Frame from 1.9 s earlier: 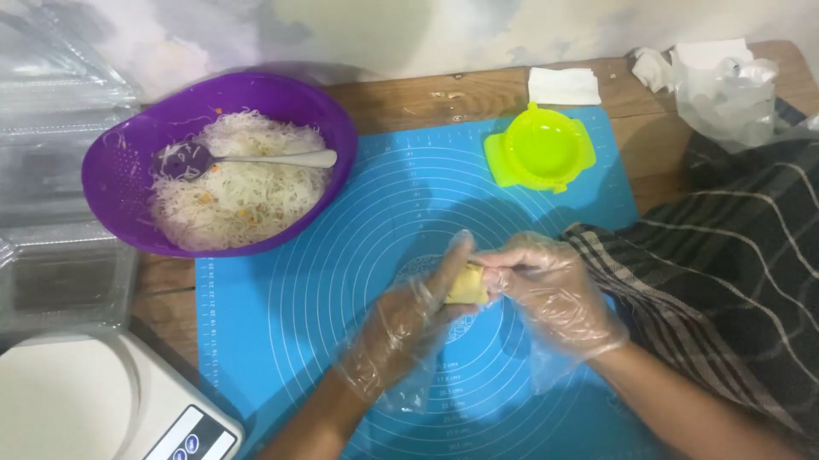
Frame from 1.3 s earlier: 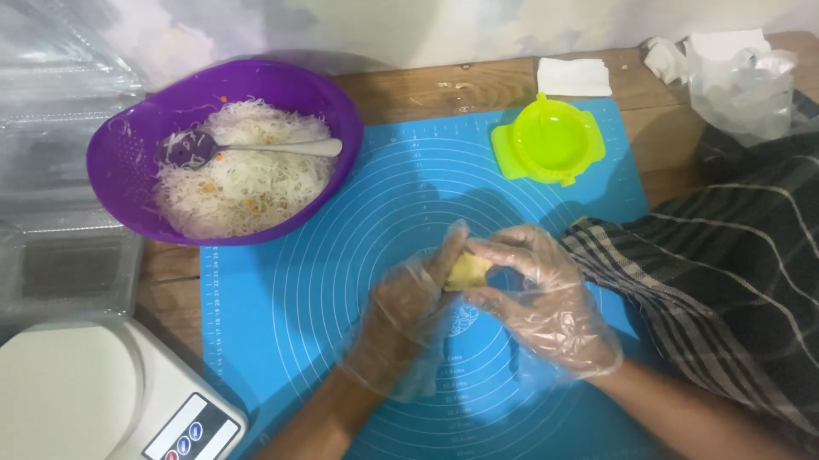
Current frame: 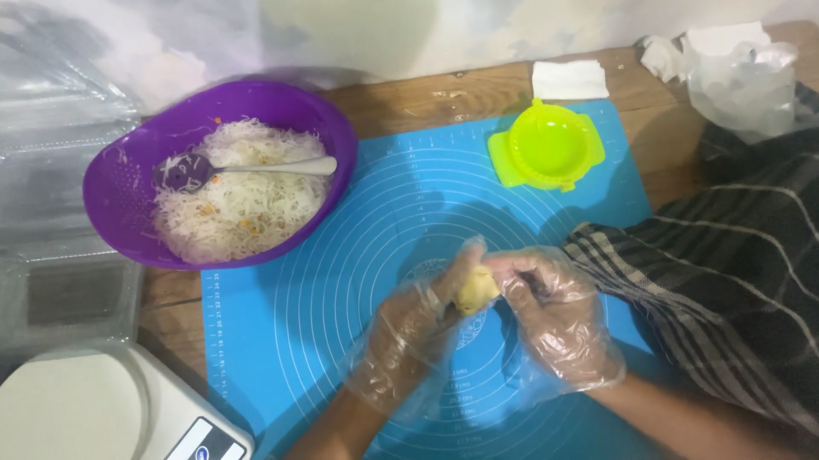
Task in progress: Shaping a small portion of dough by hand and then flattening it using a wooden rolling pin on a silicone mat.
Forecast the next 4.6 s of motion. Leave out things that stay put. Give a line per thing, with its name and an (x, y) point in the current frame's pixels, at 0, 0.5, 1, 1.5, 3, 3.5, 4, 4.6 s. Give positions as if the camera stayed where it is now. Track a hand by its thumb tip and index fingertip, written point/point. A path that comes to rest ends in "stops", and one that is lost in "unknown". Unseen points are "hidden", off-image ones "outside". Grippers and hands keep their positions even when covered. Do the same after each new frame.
small yellow dough ball: (476, 289) (474, 280) (470, 276) (471, 281) (475, 277) (473, 269) (478, 287) (478, 287)
left hand: (485, 300)/(478, 255) (478, 317)/(460, 234) (460, 290)/(458, 240) (463, 294)/(468, 254) (472, 293)/(481, 252) (462, 287)/(474, 241) (486, 319)/(470, 244) (468, 304)/(464, 254)
right hand: (506, 273)/(490, 262) (507, 276)/(491, 258) (524, 269)/(497, 250) (471, 305)/(478, 265) (507, 273)/(489, 255) stops

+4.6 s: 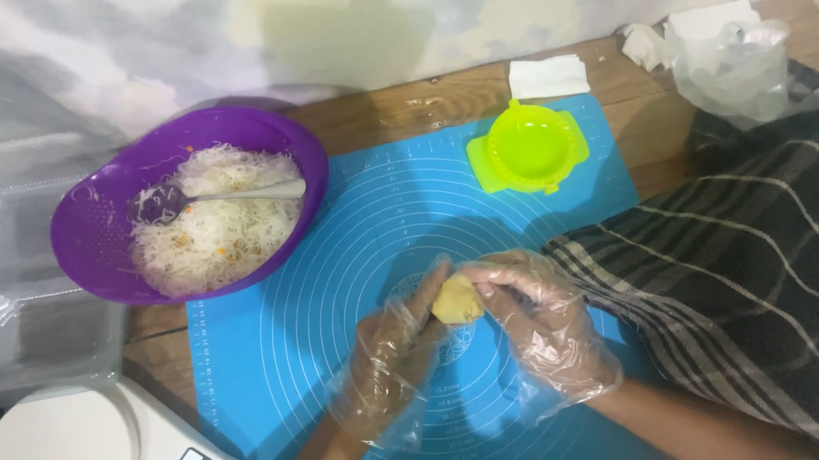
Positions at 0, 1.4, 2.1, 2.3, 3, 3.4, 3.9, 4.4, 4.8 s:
small yellow dough ball: (457, 300) (450, 300) (445, 298) (447, 298) (446, 308) (452, 319) (444, 311) (454, 325) (452, 326)
left hand: (451, 316)/(442, 266) (453, 315)/(463, 274) (441, 328)/(446, 289) (449, 321)/(451, 283) (440, 340)/(429, 297) (451, 357)/(443, 285) (446, 340)/(436, 289) (459, 364)/(449, 298) (456, 347)/(471, 316)
right hand: (482, 292)/(464, 273) (476, 306)/(466, 285) (462, 317)/(461, 272) (464, 309)/(463, 278) (455, 340)/(455, 287) (482, 319)/(469, 291) (460, 331)/(452, 290) (485, 320)/(481, 308) (453, 350)/(460, 311)

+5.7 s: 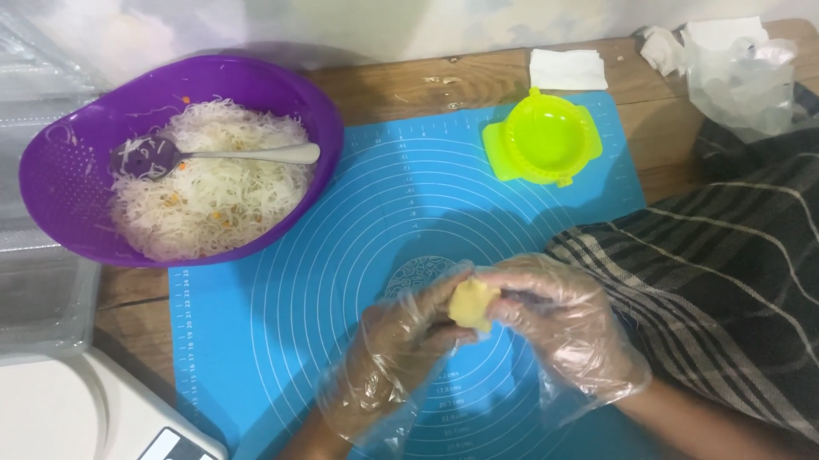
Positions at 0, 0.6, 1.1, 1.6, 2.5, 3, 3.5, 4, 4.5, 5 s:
left hand: (477, 331)/(463, 265) (465, 321)/(467, 286) (454, 324)/(469, 251) (471, 331)/(473, 291) (462, 333)/(472, 285) (468, 339)/(457, 294) (453, 324)/(470, 278) (466, 328)/(446, 289) (463, 332)/(469, 286) (454, 327)/(448, 290)
right hand: (494, 312)/(485, 280) (476, 331)/(478, 280) (496, 312)/(490, 293) (469, 332)/(475, 282) (498, 300)/(490, 285) (468, 334)/(476, 285) (510, 302)/(500, 286) (515, 283)/(499, 258) (498, 317)/(494, 288) (503, 293)/(485, 280)

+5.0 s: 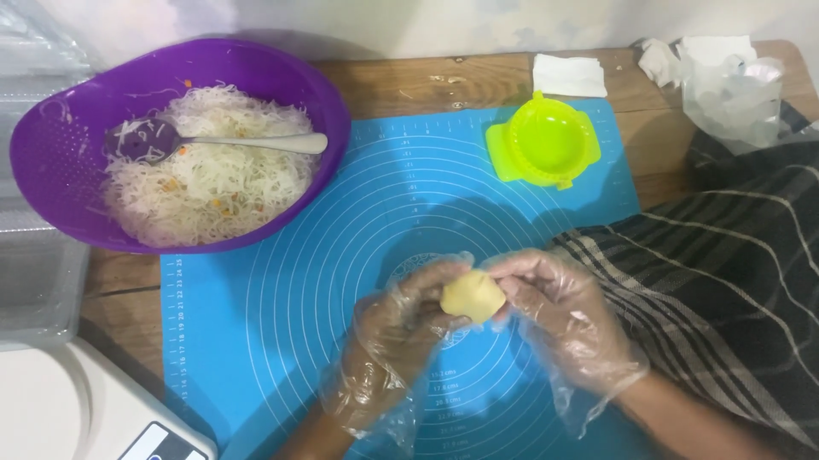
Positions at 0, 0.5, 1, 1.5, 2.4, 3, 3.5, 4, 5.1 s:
small yellow dough ball: (472, 295) (476, 313) (475, 320) (479, 298) (466, 301) (487, 312) (476, 311) (474, 313) (473, 297)
left hand: (458, 322)/(454, 284) (478, 315)/(480, 284) (435, 338)/(435, 327) (466, 318)/(477, 263) (469, 335)/(460, 272) (460, 316)/(468, 281) (460, 321)/(470, 296) (461, 328)/(473, 281) (493, 321)/(466, 255)
right hand: (506, 290)/(489, 276) (511, 297)/(497, 285) (497, 311)/(486, 291) (487, 327)/(491, 272) (505, 312)/(488, 288) (510, 299)/(501, 286) (500, 306)/(488, 287) (504, 315)/(497, 293) (489, 321)/(494, 289)

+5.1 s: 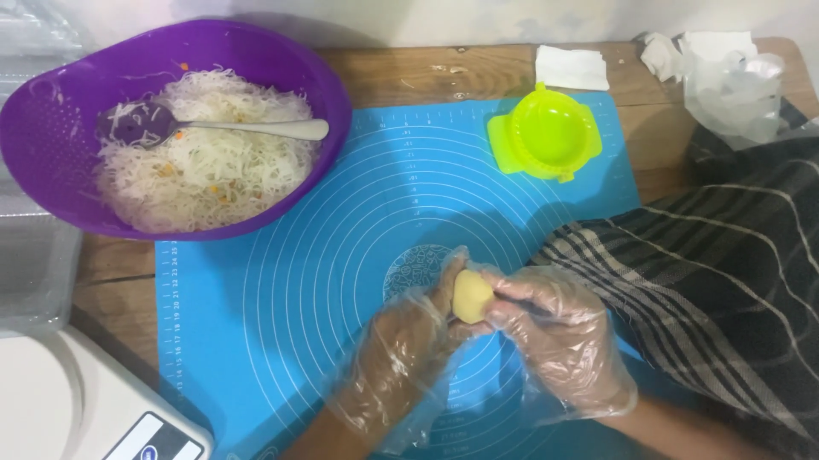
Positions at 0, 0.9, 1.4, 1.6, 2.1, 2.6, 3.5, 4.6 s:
small yellow dough ball: (471, 295) (464, 302) (481, 285) (480, 285) (472, 292) (472, 289) (478, 289) (481, 311)
left hand: (490, 319)/(465, 253) (481, 328)/(482, 292) (471, 320)/(469, 296) (469, 303)/(474, 287) (444, 287)/(453, 284) (466, 312)/(459, 249) (467, 307)/(477, 275) (459, 300)/(479, 298)
right hand: (488, 319)/(493, 287) (493, 313)/(485, 283) (496, 302)/(470, 261) (496, 306)/(468, 260) (485, 315)/(477, 270) (484, 309)/(483, 269) (476, 314)/(488, 267) (461, 313)/(482, 277)

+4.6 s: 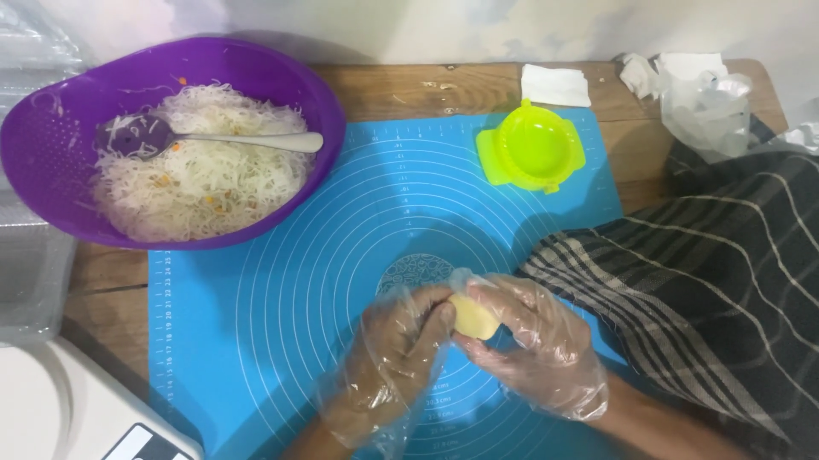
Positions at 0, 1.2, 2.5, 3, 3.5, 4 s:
small yellow dough ball: (472, 316) (457, 293) (471, 295) (473, 297) (468, 307) (461, 302)
left hand: (451, 304)/(470, 303) (447, 302)/(452, 275) (442, 318)/(449, 296) (460, 315)/(463, 264) (455, 327)/(449, 321) (447, 301)/(451, 276)
right hand: (453, 318)/(473, 282) (471, 332)/(481, 275) (477, 307)/(472, 275) (492, 312)/(493, 287) (475, 314)/(501, 312) (469, 314)/(471, 275)

